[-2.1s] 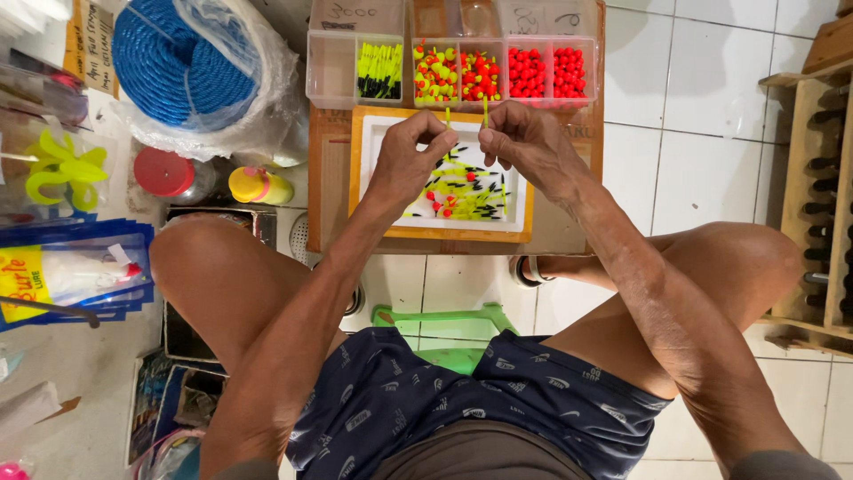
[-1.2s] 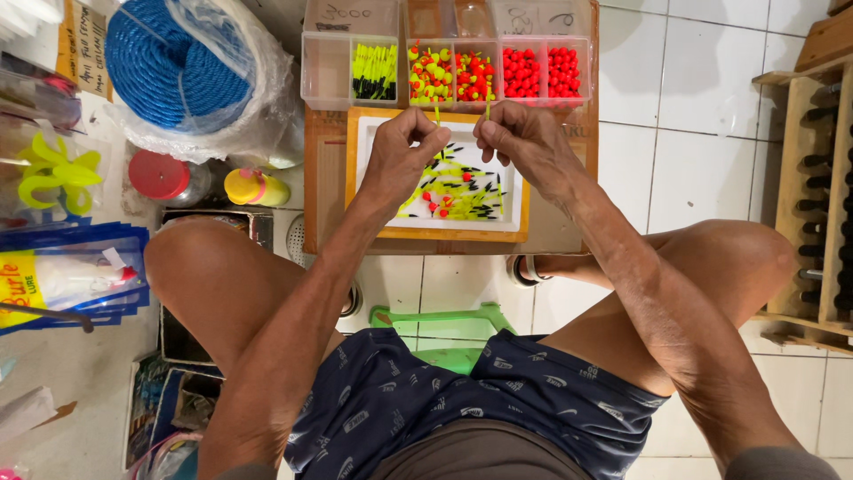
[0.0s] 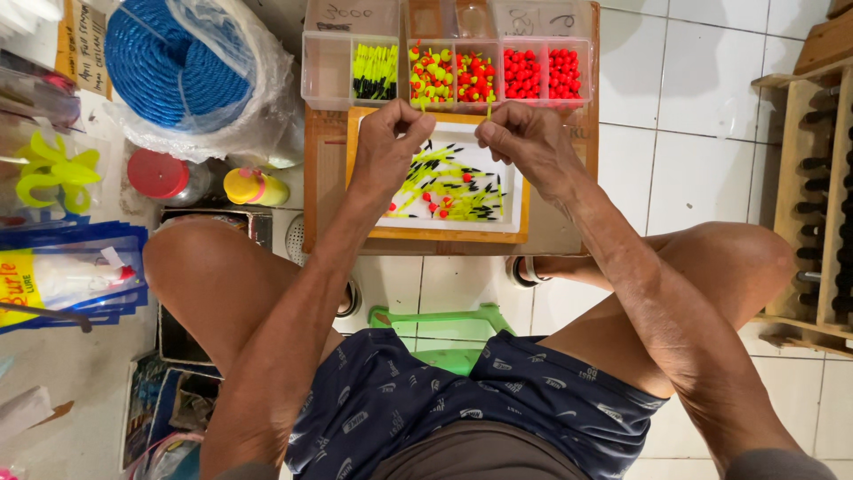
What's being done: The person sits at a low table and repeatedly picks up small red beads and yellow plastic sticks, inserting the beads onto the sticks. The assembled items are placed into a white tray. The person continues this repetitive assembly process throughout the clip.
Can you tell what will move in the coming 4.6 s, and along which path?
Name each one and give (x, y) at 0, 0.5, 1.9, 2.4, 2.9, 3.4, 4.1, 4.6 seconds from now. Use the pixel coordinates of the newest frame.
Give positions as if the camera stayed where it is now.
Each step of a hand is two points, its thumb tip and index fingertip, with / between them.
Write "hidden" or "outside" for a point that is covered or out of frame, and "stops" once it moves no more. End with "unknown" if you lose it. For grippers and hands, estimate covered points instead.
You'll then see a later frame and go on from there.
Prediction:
yellow stick with black tip: (489, 113) (489, 114) (492, 107) (493, 106) (491, 108) (455, 113) (427, 122) (415, 105)
left hand: (432, 116)/(428, 128) (425, 110)/(413, 119) (387, 72)/(379, 87) (377, 66)/(369, 55) (376, 59)/(371, 58) (465, 112)/(467, 127) (438, 107)/(424, 121) (419, 87)/(413, 106)
right hand: (474, 124)/(482, 137) (473, 127)/(486, 136) (483, 123)/(490, 140) (485, 121)/(491, 136) (481, 124)/(484, 140) (465, 132)/(461, 149) (476, 183)/(480, 176) (477, 183)/(479, 176)

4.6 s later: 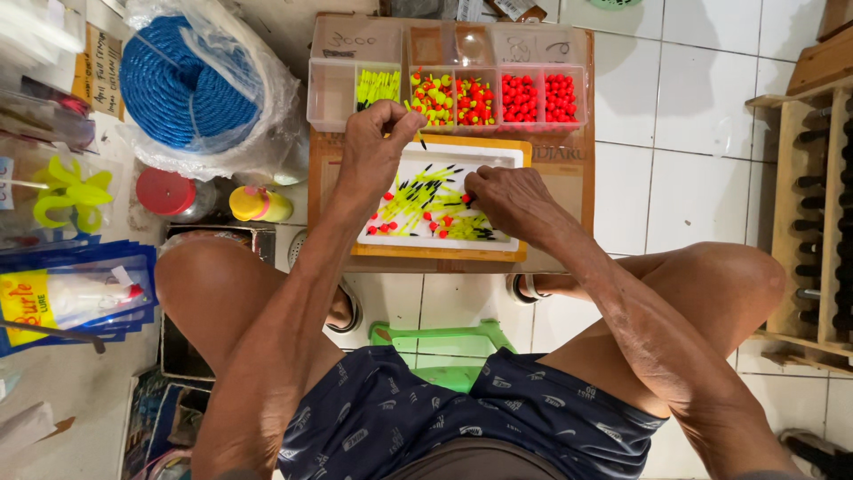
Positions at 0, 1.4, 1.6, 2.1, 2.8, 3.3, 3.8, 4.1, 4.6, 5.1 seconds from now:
yellow stick with black tip: (417, 129) (395, 120) (396, 120) (392, 119) hidden hidden hidden hidden hidden hidden
yellow stick with black tip: hidden hidden hidden hidden hidden hidden (458, 164) (457, 151) (441, 155) (446, 141)
yellow stick with black tip: hidden hidden hidden hidden hidden (469, 170) (462, 174) (467, 177) (474, 142) (480, 130)
left hand: (421, 113)/(415, 131) (403, 100)/(383, 113) (399, 103)/(388, 117) (399, 101)/(382, 114) (381, 83)/(371, 72) (397, 80)/(399, 89) (457, 166)/(456, 154) (461, 154)/(454, 156) (428, 120)/(436, 131) (454, 151)/(454, 133)
right hand: (478, 202)/(479, 196) (483, 192)/(492, 193) (479, 190)/(492, 190) (462, 200)/(465, 180) (470, 194)/(471, 185) (478, 184)/(487, 187) (457, 187)/(455, 181) (459, 176)/(455, 171) (472, 154)/(467, 153) (474, 145)/(474, 153)

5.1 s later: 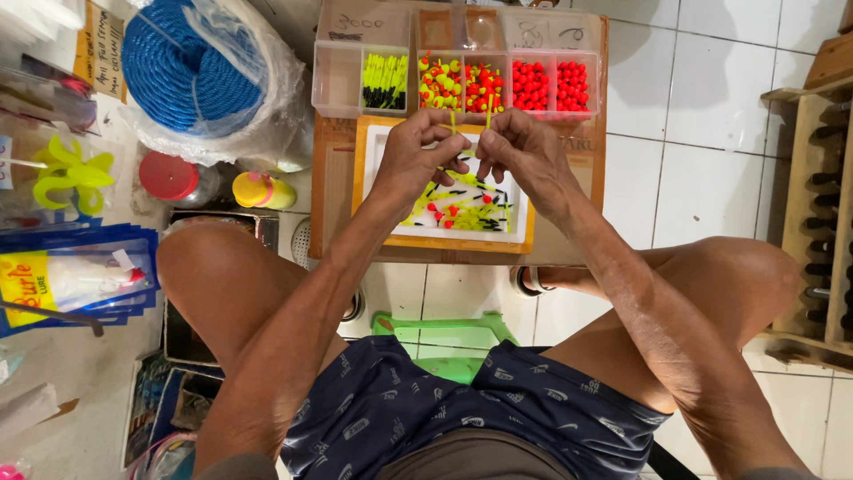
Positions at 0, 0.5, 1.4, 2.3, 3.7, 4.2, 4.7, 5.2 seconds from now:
yellow stick with black tip: (489, 117) (501, 118) (495, 128) (492, 132) (511, 121) (561, 83) (523, 114) (512, 126)
left hand: (462, 138)/(461, 120) (467, 146)/(447, 146) (460, 134)/(440, 137) (461, 141)/(440, 145) (390, 75)/(374, 78) (439, 116)/(446, 115) (406, 171)/(419, 171) (426, 169)/(441, 161)
right hand: (483, 133)/(482, 141) (488, 127)/(493, 139) (480, 138)/(497, 144) (477, 144)/(502, 150) (498, 126)/(515, 137) (541, 91)/(561, 109) (507, 120)/(533, 136) (491, 137)/(524, 143)

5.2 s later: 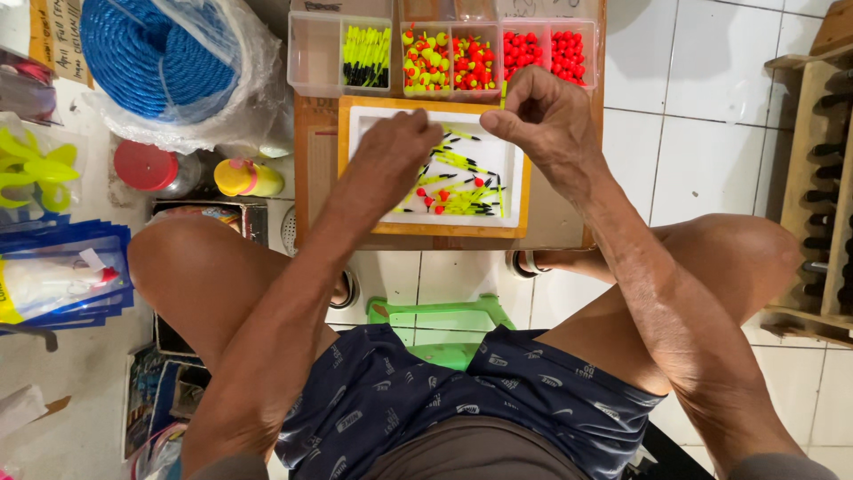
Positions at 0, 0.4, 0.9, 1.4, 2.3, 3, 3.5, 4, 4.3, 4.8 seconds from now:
yellow stick with black tip: hidden hidden hidden (363, 30) (353, 24) (397, 54) (401, 61) hidden hidden hidden
small red bead: (478, 183) (478, 183) (478, 183) (478, 183) (478, 183) (480, 179) (481, 136) (503, 96) hidden hidden
left hand: (414, 152)/(429, 142) (442, 153)/(449, 163) (427, 135)/(439, 139) (372, 48)/(357, 51) (355, 40)/(363, 39) (398, 67)/(399, 75) (404, 70)/(403, 76) (420, 98)/(413, 105) (411, 105)/(401, 108) (416, 150)/(414, 158)
right hand: (480, 116)/(515, 122) (480, 118)/(500, 123) (477, 118)/(511, 123) (418, 81)/(433, 98) (387, 30)/(382, 20) (483, 180)/(486, 183) (481, 145)/(473, 133) (494, 103)/(501, 101) (522, 76)/(528, 115) (518, 78)/(529, 126)

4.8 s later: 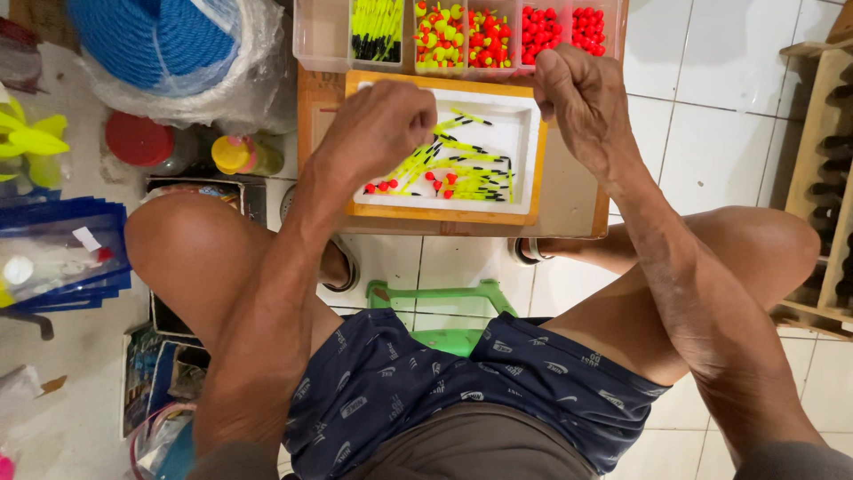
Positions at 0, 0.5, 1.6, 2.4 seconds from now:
left hand: (428, 131)/(425, 139) (421, 159)/(441, 165) (441, 155)/(446, 155) (466, 105)/(472, 106)
right hand: (544, 55)/(550, 109) (540, 57)/(540, 79) (570, 31)/(564, 85) (634, 5)/(630, 24)

